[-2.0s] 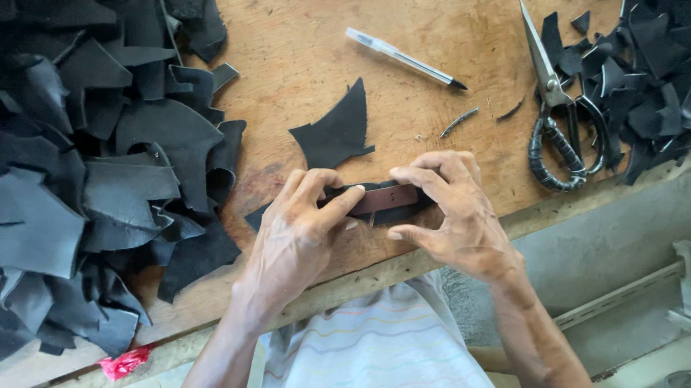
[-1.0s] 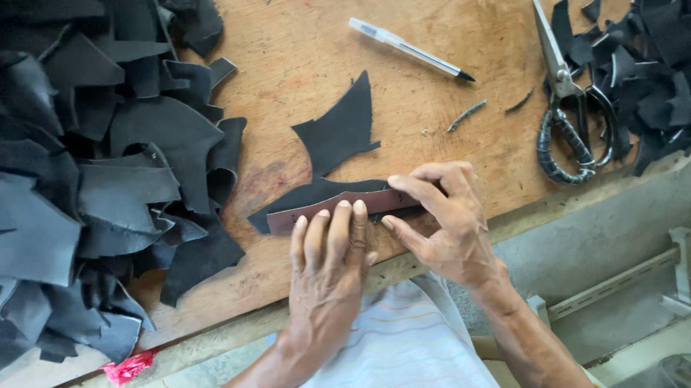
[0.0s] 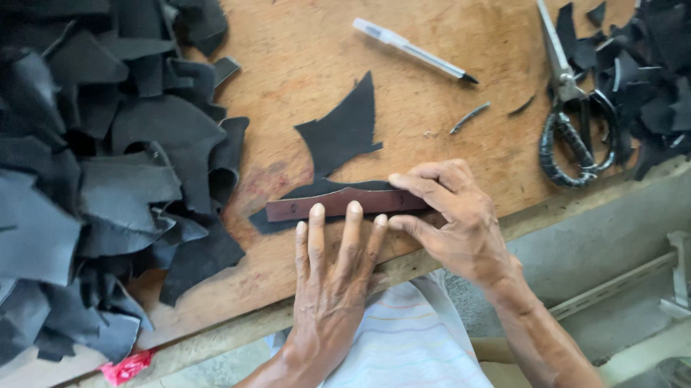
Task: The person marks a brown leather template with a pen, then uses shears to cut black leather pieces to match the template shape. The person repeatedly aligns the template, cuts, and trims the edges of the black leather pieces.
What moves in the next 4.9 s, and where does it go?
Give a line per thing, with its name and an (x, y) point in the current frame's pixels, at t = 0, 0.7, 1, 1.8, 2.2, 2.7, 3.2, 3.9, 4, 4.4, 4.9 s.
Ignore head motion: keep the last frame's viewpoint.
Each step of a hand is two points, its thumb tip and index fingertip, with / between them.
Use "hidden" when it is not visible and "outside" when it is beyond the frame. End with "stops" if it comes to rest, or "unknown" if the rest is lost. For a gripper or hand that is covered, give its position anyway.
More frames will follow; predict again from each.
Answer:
left hand: (373, 276)/(382, 220) (374, 271)/(379, 221) (372, 268)/(376, 223) (371, 270)/(377, 225) (379, 268)/(380, 224) (373, 269)/(378, 227) (373, 266)/(376, 227) (368, 267)/(356, 218) (312, 254)/(309, 211) (257, 229)/(252, 197) (270, 238)/(278, 212)
right hand: (393, 227)/(397, 179) (396, 216)/(399, 187) stops

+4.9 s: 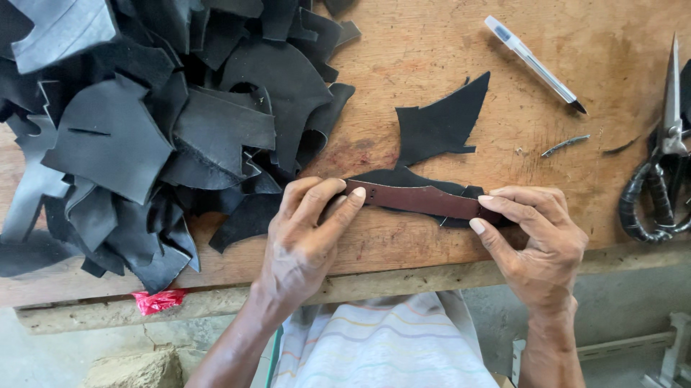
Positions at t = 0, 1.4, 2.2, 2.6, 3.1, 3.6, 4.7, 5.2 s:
left hand: (339, 211)/(360, 188) (333, 234)/(353, 200) (359, 245)/(392, 194) (397, 256)/(436, 198) (403, 252)/(447, 208) (411, 247)/(443, 208) (418, 258)/(449, 217) (430, 258)/(452, 219)
right hand: (472, 221)/(486, 199) (472, 222)/(485, 200) (477, 219)/(490, 197) (525, 238)/(550, 191) (517, 232)/(541, 201) (502, 230)/(528, 196) (468, 231)/(495, 196) (503, 233)/(536, 199)

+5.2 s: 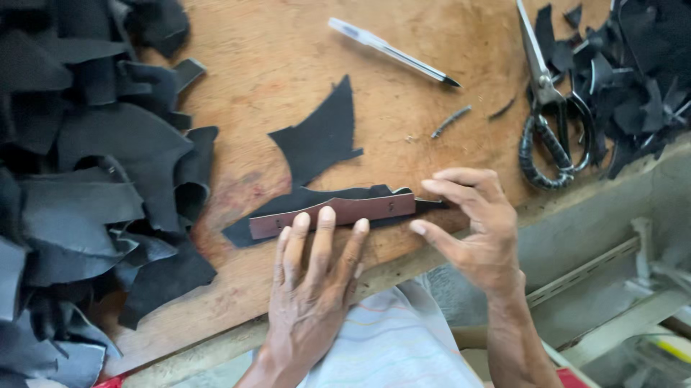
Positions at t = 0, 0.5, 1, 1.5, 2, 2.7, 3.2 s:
left hand: (356, 267)/(362, 227) (341, 264)/(326, 222) (326, 273)/(320, 224) (326, 277)/(318, 224) (350, 265)/(361, 222) (352, 264)/(364, 224) (286, 262)/(279, 216)
right hand: (415, 225)/(430, 186) (410, 221)/(420, 194) (405, 222)/(414, 196) (405, 222)/(413, 196) (418, 224)/(430, 189) (452, 206)/(450, 197) (377, 226)/(371, 202)

